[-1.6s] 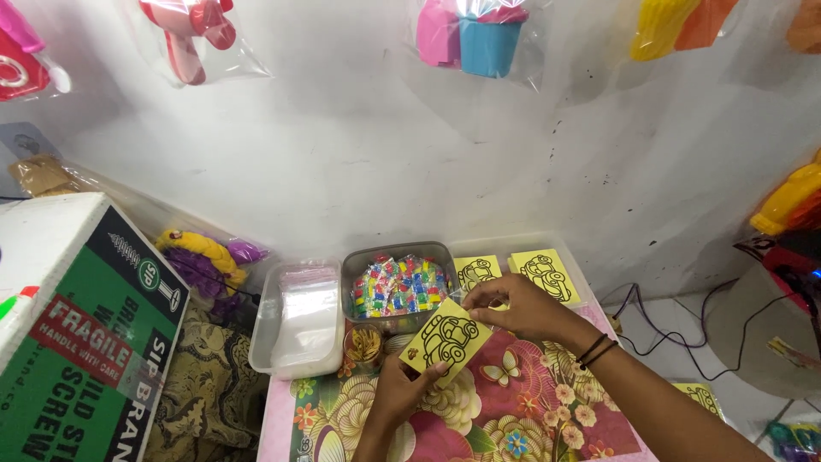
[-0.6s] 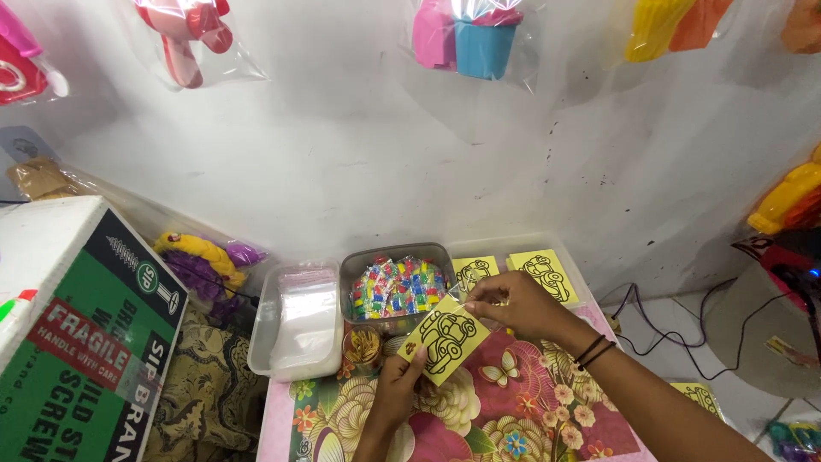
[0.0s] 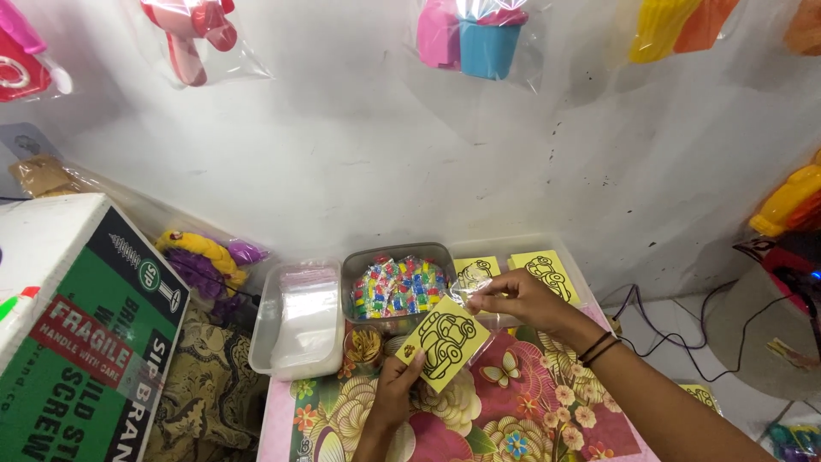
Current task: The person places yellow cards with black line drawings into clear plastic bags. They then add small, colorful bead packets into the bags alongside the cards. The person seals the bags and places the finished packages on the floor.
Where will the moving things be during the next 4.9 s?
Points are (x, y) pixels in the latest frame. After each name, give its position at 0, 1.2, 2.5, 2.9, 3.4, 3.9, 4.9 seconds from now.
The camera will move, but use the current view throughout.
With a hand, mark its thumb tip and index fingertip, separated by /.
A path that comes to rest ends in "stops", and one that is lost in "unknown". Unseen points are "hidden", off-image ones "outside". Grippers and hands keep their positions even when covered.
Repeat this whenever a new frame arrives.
yellow card with car drawing: (444, 343) (447, 346) (446, 342) (446, 337) (444, 340) (467, 389) (450, 349)
clear plastic bag: (453, 334) (456, 337) (455, 333) (455, 328) (452, 331) (467, 379) (458, 333)
left hand: (422, 355)/(435, 367) (420, 351)/(428, 369) (417, 348)/(428, 367) (416, 346)/(437, 357) (413, 349)/(437, 358) (434, 380)/(441, 395) (415, 353)/(429, 367)
right hand: (476, 305)/(470, 305) (472, 319)/(470, 319) (487, 286)/(478, 287) (482, 278)/(473, 282) (475, 280)/(467, 284) (464, 262)/(455, 266) (437, 302)/(441, 296)

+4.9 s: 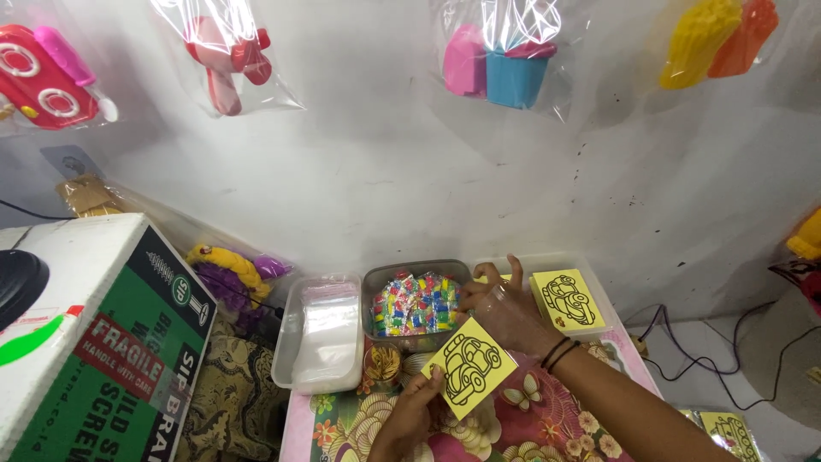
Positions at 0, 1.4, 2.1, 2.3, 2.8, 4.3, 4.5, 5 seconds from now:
yellow card with car drawing: (471, 367) (458, 361) (468, 367) (472, 373) (482, 381) stops
clear plastic bag: (480, 352) (467, 348) (476, 353) (482, 360) (488, 367) (488, 374) stops
small colorful bead packet: hidden (475, 320) (465, 345) (467, 358) (458, 373) (450, 376) stops
left hand: (436, 371)/(450, 385) (425, 363)/(450, 377) (434, 370)/(447, 385) (440, 374)/(453, 392) (450, 384)/(461, 394) stops
right hand: (460, 321)/(464, 314) (494, 309)/(486, 300) (477, 330)/(481, 297) (474, 342)/(470, 328) (470, 358)/(480, 352) (472, 364)/(477, 356) (471, 367)/(473, 356) (470, 369)/(481, 358)

